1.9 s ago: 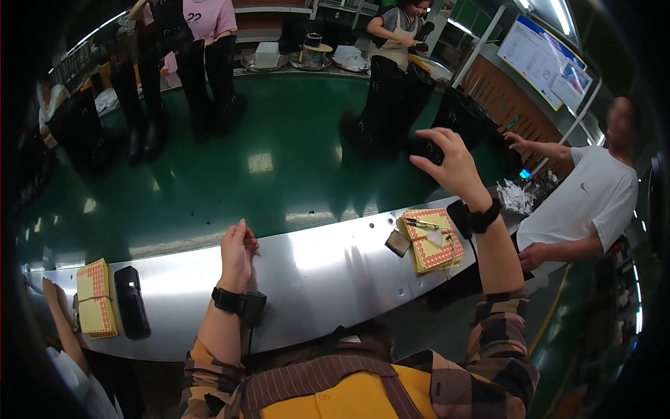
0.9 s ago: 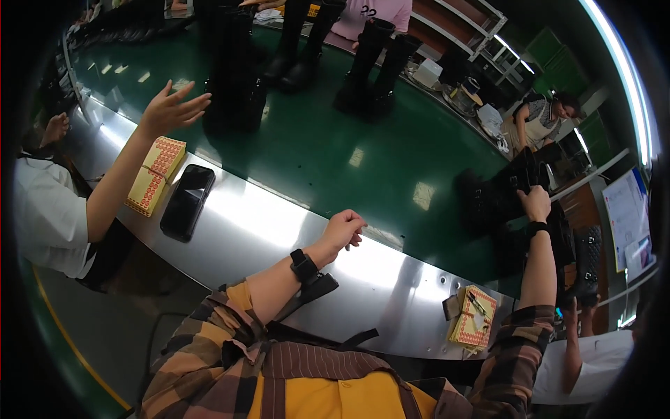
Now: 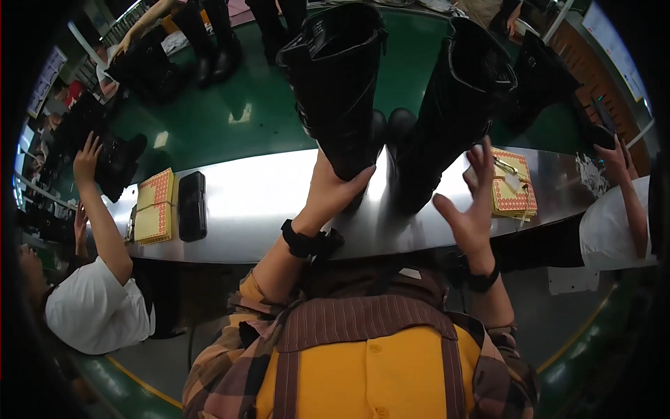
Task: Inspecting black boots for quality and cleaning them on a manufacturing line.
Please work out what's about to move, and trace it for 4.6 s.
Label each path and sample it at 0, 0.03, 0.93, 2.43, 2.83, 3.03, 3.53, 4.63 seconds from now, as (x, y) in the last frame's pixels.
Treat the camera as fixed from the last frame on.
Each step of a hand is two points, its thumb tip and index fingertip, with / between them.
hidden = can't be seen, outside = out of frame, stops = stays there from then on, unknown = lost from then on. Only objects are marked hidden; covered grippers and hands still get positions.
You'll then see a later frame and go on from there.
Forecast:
tall black quilted boot (first pair, left foot): (340, 105) (337, 106) (286, 126) (304, 131) (308, 125) (298, 154) (298, 166) (296, 127)
tall black quilted boot (first pair, right foot): (450, 115) (450, 115) (467, 138) (484, 129) stops
left hand: (365, 171)/(354, 137) (363, 170)/(352, 140) (338, 189)/(328, 169) (293, 56)/(273, 63) (288, 220)/(311, 198) (257, 288)/(280, 281) (238, 307)/(263, 301) (334, 194)/(280, 164)
right hand: (429, 197)/(486, 146) (417, 192)/(469, 145) (434, 191)/(438, 175) (345, 176)/(356, 177) (352, 138)/(358, 103) (342, 120)/(341, 119) (354, 108)/(342, 124) (356, 194)/(362, 192)

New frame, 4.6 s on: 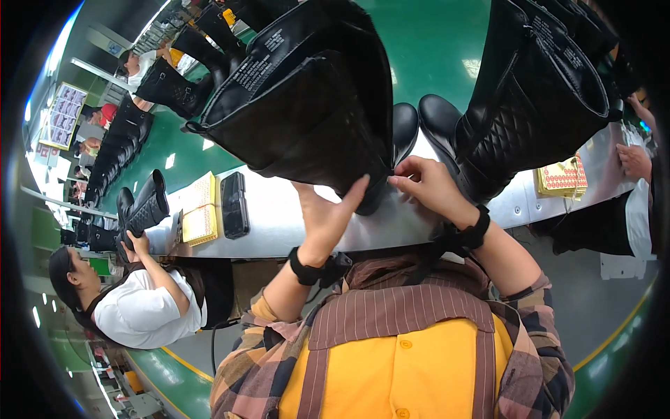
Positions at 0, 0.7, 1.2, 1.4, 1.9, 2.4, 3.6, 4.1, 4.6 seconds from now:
tall black quilted boot (first pair, left foot): (319, 115) (323, 110) (312, 114) (312, 114) (314, 117) (310, 102) (365, 182) (346, 43) (332, 46)
tall black quilted boot (first pair, right foot): (513, 115) (513, 115) (513, 115) (513, 115) (507, 92) (462, 72) (433, 170) (425, 26) (409, 25)
left hand: (364, 182)/(304, 156) (378, 194)/(346, 165) (363, 194)/(322, 164) (344, 183)/(289, 167) (374, 167)/(366, 143) (351, 107)/(367, 96) (339, 117)/(360, 112) (325, 108)/(349, 95) (318, 105)/(339, 96)
right hand: (392, 180)/(399, 176) (373, 72)/(376, 114) (471, 231)/(483, 225) (495, 214)/(514, 193) (468, 162)/(467, 142) (437, 93)/(417, 89) (438, 109)/(418, 99) (449, 92)/(419, 88) (450, 90)/(430, 86)

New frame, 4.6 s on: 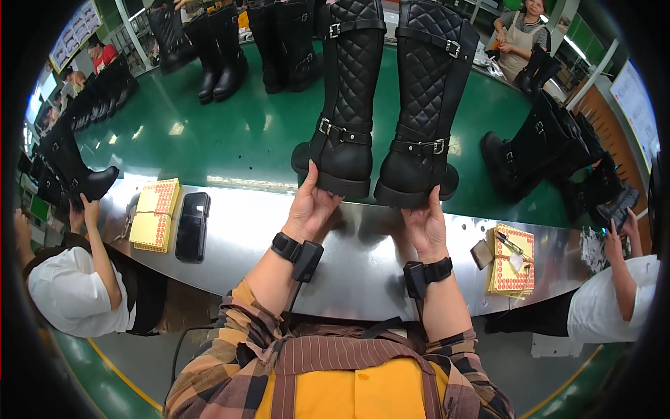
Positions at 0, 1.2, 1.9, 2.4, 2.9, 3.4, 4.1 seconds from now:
tall black quilted boot (first pair, left foot): (345, 105) (374, 117) (445, 206) (431, 83) (422, 83) (441, 199) (418, 73)
tall black quilted boot (first pair, right foot): (424, 110) (432, 127) (482, 244) (407, 192) (405, 193) (417, 136) (390, 59)
left hand: (309, 161)/(331, 157) (318, 168)/(353, 166) (371, 230)/(398, 223) (378, 248)/(356, 150) (383, 235)/(373, 166) (299, 161)/(318, 153) (337, 190)/(347, 195)
right hand: (438, 187)/(420, 176) (403, 198)/(419, 170) (434, 228)/(434, 191) (410, 251)/(431, 211) (469, 191)/(470, 148) (451, 60)/(484, 62) (406, 31)/(416, 6)

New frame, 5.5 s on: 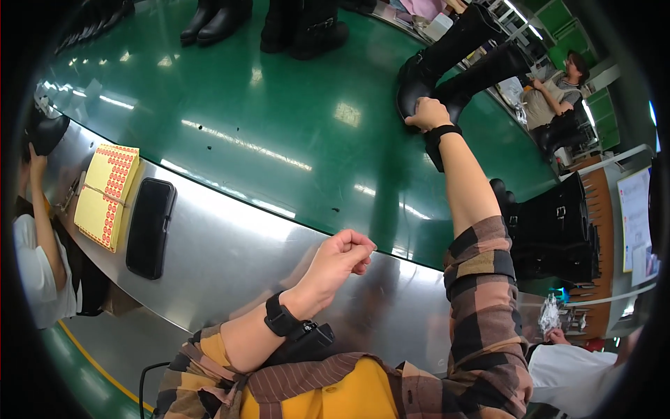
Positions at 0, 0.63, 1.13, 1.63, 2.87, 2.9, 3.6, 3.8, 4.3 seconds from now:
tall black quilted boot (first pair, right foot): (440, 61) (436, 61) (441, 88) (371, 152) (432, 156) stops
small whitish cleaning pad: (497, 336) (497, 336) (497, 336) (497, 336) (386, 302) (383, 302) (381, 301) (375, 298) (370, 297)
left hand: (369, 245)/(370, 246) (372, 248)/(377, 251) (362, 226)/(372, 235) (347, 203)/(382, 215) (348, 199)/(374, 196) (347, 199)/(373, 194) (343, 199)/(359, 183) (344, 197)/(359, 183) (348, 201)/(356, 184)
right hand: (408, 120)/(421, 111) (401, 99)/(428, 98) (400, 164)/(439, 127) (388, 303)/(422, 271) (392, 302)/(401, 295) (387, 300)/(396, 294) (382, 300)/(388, 297) (378, 296)/(385, 295) (375, 292)/(381, 293)

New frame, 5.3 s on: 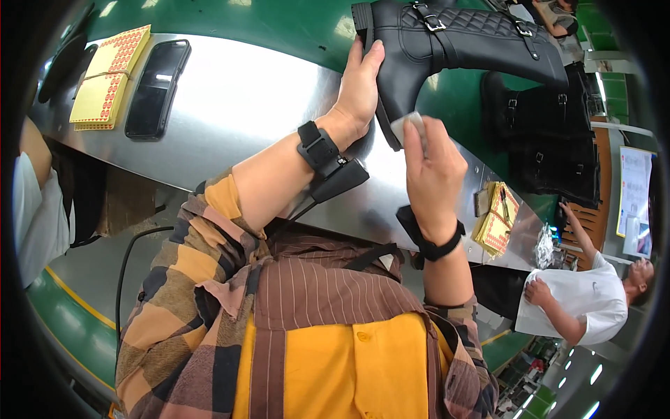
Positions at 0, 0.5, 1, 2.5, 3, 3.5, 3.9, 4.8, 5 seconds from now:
tall black quilted boot (first pair, right foot): (440, 47) (438, 45) (440, 39) outside stops
tall black quilted boot (second pair, left foot): (527, 108) (527, 108) (527, 108) (527, 108) (527, 108) (533, 103) (536, 93) (327, 32) (342, 32)
tall black quilted boot (second pair, right foot): hidden hidden hidden (571, 127) (571, 127) (565, 133) (572, 115) (511, 159) (511, 159)
small whitish cleaning pad: (406, 128) (404, 130) (453, 193) hidden (458, 199) (458, 199) (458, 199) hidden hidden
left hand: (374, 42)/(382, 39) (371, 38)/(387, 36) (378, 40)/(414, 47) (364, 72)/(377, 79) (362, 69)/(371, 76) (368, 69)/(377, 75) (393, 83)/(391, 81) (357, 147)/(362, 116) (362, 155)/(342, 104)
right hand: (407, 124)/(416, 128) (407, 134)/(416, 137) (465, 181)/(477, 174) (396, 10)/(391, 12) (434, 122)/(433, 114) (570, 124)/(574, 124) (579, 104)/(587, 104) (460, 215)/(461, 203) (435, 225)/(470, 193)

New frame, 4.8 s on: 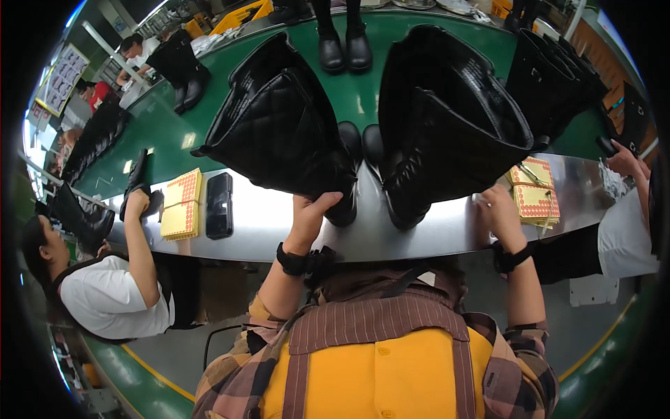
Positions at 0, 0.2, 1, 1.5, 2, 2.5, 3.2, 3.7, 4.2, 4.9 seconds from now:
tall black quilted boot (second pair, left foot): (293, 136) (304, 129) (286, 147) (281, 138) (286, 192) (272, 163) (266, 153) (277, 158) (281, 147) (291, 128)
tall black quilted boot (second pair, right foot): (440, 131) (440, 131) (485, 150) (481, 145) stops
left hand: (337, 194)/(332, 174) (351, 198)/(323, 173) (338, 220)/(297, 185) (315, 230)/(306, 188) (257, 320)/(267, 297) (282, 193)/(175, 205) (332, 218)/(323, 206) (336, 220)/(332, 212) (340, 220)/(327, 202) (289, 141)/(245, 72)
right hand: (483, 205)/(478, 194) (444, 223)/(460, 180) (442, 219)/(456, 199) (414, 196)/(401, 176) (343, 135)/(364, 167) (363, 202)/(362, 184) (339, 205)/(342, 218) (347, 209)/(347, 222) (339, 178)/(328, 194) (324, 175)/(319, 192)

